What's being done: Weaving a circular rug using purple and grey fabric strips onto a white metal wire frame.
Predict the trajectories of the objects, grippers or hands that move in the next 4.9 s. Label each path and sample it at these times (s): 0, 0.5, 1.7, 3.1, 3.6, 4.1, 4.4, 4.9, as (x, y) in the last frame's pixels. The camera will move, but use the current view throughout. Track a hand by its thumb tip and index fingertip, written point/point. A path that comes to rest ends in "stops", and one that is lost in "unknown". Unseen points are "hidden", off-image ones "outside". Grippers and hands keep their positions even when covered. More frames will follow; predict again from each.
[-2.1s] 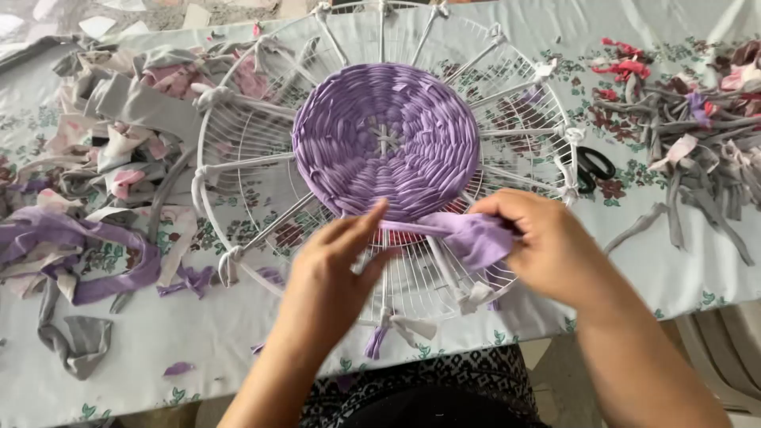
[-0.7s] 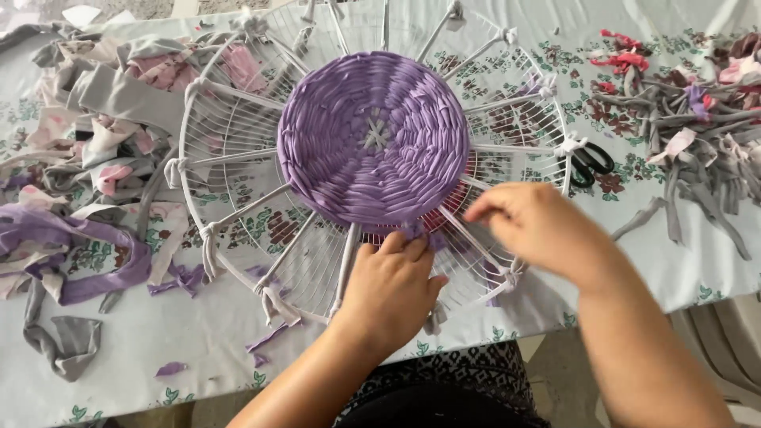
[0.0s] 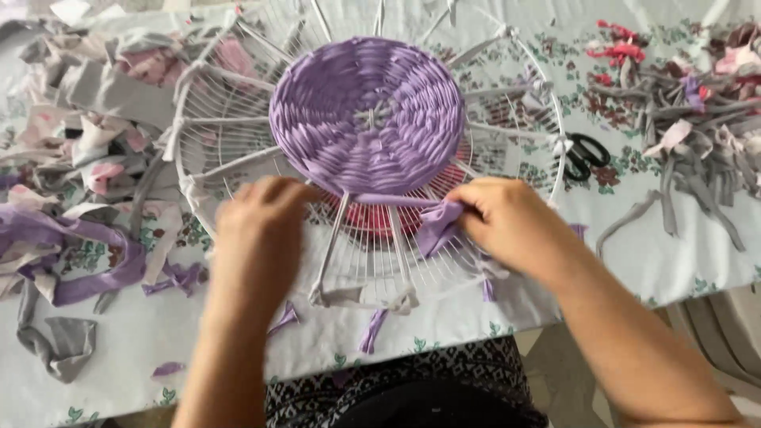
white wire frame with purple woven rug: (372, 117) (373, 121) (373, 124) (377, 121) (381, 125) (368, 127) (364, 129) (381, 137)
purple fabric strip: (435, 221) (403, 216) (439, 195) (435, 233) (420, 223) (430, 231) (423, 230) (402, 226)
left hand: (293, 198)/(316, 187) (415, 254)/(444, 238) (398, 253)/(425, 209) (413, 234)/(419, 236) (403, 263)/(406, 215) (413, 237)/(415, 240) (407, 240)/(425, 238) (351, 245)/(370, 245)
right hand: (463, 214)/(447, 209) (440, 239)/(425, 220) (480, 208)/(484, 219) (447, 234)/(444, 233) (455, 239)/(439, 242) (430, 226)/(424, 223) (465, 217)/(448, 208) (439, 237)/(426, 234)

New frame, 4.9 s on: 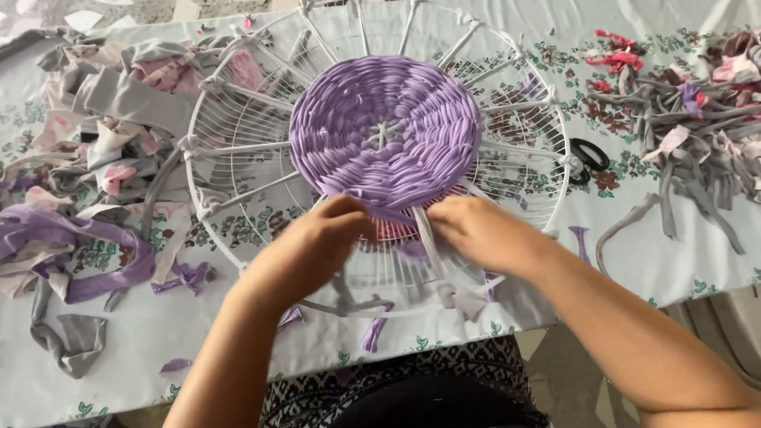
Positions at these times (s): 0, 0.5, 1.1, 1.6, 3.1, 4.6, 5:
white wire frame with purple woven rug: (384, 133) (378, 125) (378, 124) (374, 129) (370, 139) stops
purple fabric strip: (404, 221) (442, 197) (441, 195) (436, 203) (420, 213) (414, 201) (391, 208)
left hand: (354, 240)/(373, 239) (415, 204)/(423, 213) (424, 199)/(414, 203) (413, 212)/(419, 212) (405, 231)/(414, 216) (392, 216)/(395, 214) (341, 210)/(344, 210)
right hand: (441, 232)/(428, 230) (452, 194)/(451, 199) (452, 216)/(437, 200) (451, 215)/(438, 211) (436, 224)/(432, 205) (423, 208)/(420, 201) (431, 210)/(429, 202)

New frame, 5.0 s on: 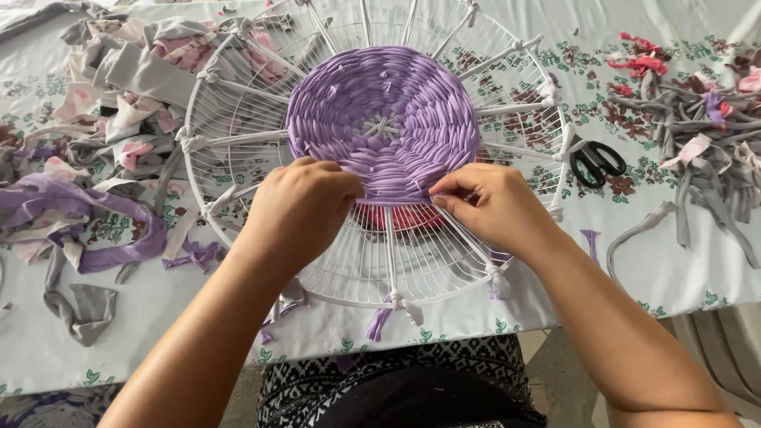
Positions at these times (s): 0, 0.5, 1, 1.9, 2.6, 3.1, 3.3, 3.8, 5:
white wire frame with purple woven rug: (382, 126) (376, 128) (376, 121) (376, 128) (382, 124) (382, 126) (380, 126) (385, 123) (387, 110)
purple fabric strip: (398, 200) (433, 190) (418, 178) (414, 191) (424, 194) (435, 192) (437, 184) (433, 195) hidden
left hand: (349, 199)/(352, 200) (400, 204)/(406, 202) (421, 190)/(427, 179) (419, 208)/(416, 197) (434, 204)/(433, 194) (434, 202)/(432, 195) (432, 195)/(432, 186) (405, 206)/(406, 207) (336, 105)/(378, 121)
right hand: (439, 203)/(437, 195) (448, 202)/(446, 193) (434, 195)/(431, 188) (427, 204)/(437, 203) (440, 202)/(442, 200) (444, 188)/(442, 185) (445, 190)/(445, 183) (460, 197)/(458, 195) (445, 168)/(474, 117)

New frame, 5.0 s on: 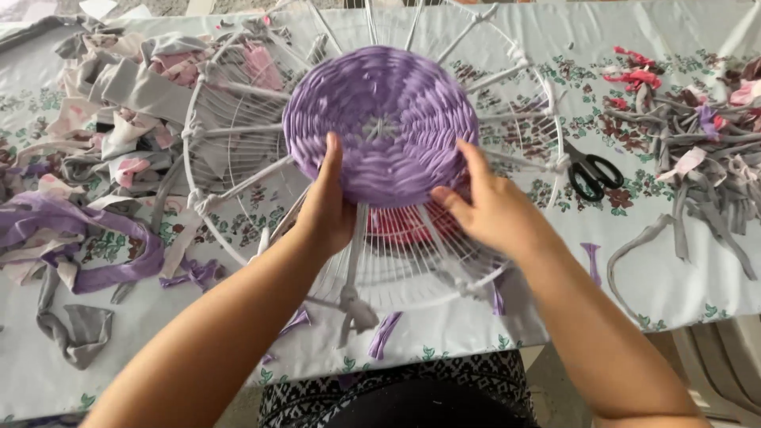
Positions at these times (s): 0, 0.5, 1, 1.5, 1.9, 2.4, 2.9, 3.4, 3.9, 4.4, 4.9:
white wire frame with purple woven rug: (379, 128) (350, 121) (363, 123) (363, 125) (363, 123) (365, 122) (372, 125) (365, 120) (368, 121) (361, 128) (400, 121)
left hand: (326, 128)/(370, 140) (316, 168)/(339, 155) (376, 244)/(355, 258) (398, 297)/(390, 294) (408, 292)/(414, 256) (397, 268)/(392, 251) (404, 279)/(391, 263) (382, 269)/(378, 276) (383, 274)/(380, 276) (373, 325)/(388, 300) (301, 283)/(324, 248)
right hand: (439, 189)/(468, 135) (441, 154)/(442, 91) (479, 183)/(473, 171) (457, 249)/(456, 239) (432, 302)/(435, 283) (449, 281)/(447, 281) (429, 261)/(420, 258) (412, 239)/(419, 255) (393, 254)/(396, 264) (509, 260)/(487, 253) (402, 304)/(391, 285)

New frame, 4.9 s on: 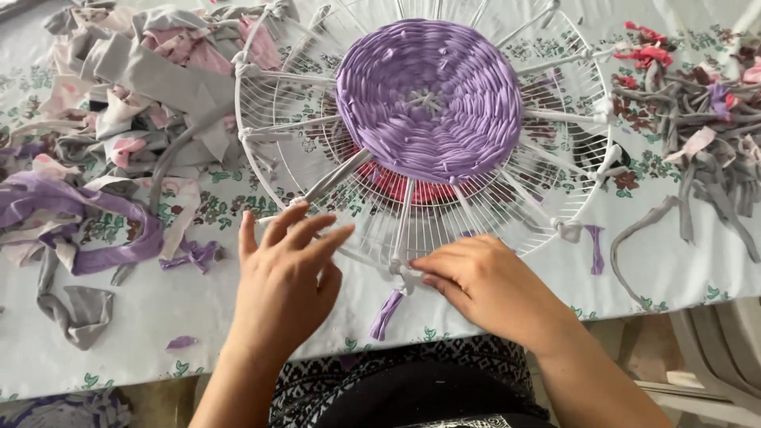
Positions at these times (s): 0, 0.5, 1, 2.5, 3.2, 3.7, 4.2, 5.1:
white wire frame with purple woven rug: (426, 101) (400, 102) (401, 107) (406, 105) stops
left hand: (327, 265)/(349, 230) (373, 269)/(372, 265) (381, 288)/(382, 249) (374, 283)/(378, 274) (392, 278)/(389, 276) (398, 272)/(395, 254) (388, 280)/(403, 270) (400, 283)/(393, 262)
right hand: (428, 282)/(415, 265) (402, 279)/(395, 270) (396, 280)/(401, 279) (412, 283)/(408, 271) (415, 280)/(419, 279) (413, 291)/(416, 278) (436, 279)/(425, 264) (418, 273)/(421, 268)

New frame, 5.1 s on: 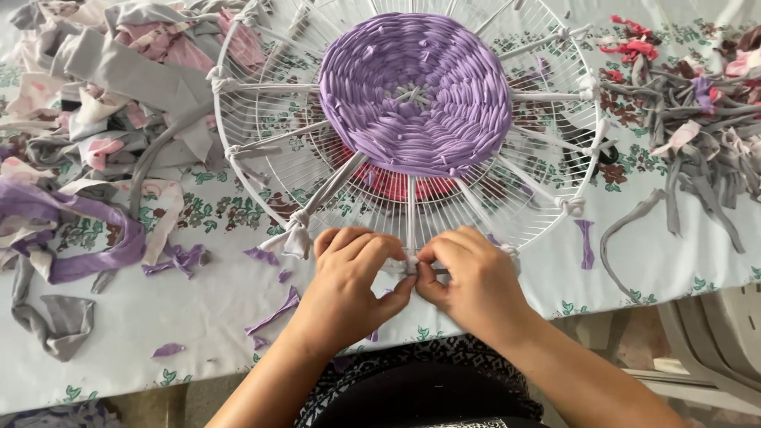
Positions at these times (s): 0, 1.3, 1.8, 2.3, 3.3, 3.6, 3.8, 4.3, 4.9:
white wire frame with purple woven rug: (413, 95) (405, 93) (404, 84) (408, 85) (425, 78) (429, 76) (425, 79) (422, 76) (419, 78)
left hand: (405, 280)/(399, 260) (409, 266)/(413, 263) (405, 259)/(414, 254) (402, 257)/(409, 250) (425, 251)/(424, 240) (428, 241)/(435, 240) (429, 249)/(424, 245) (419, 246)/(418, 245) (432, 242)/(427, 240)
right hand: (423, 270)/(426, 265) (442, 263)/(447, 262) (434, 247)/(433, 249) (432, 246)/(439, 250) (446, 244)/(447, 233) (447, 241)/(444, 232) (448, 237)/(443, 237) (439, 241)/(439, 236) (438, 236)/(461, 235)

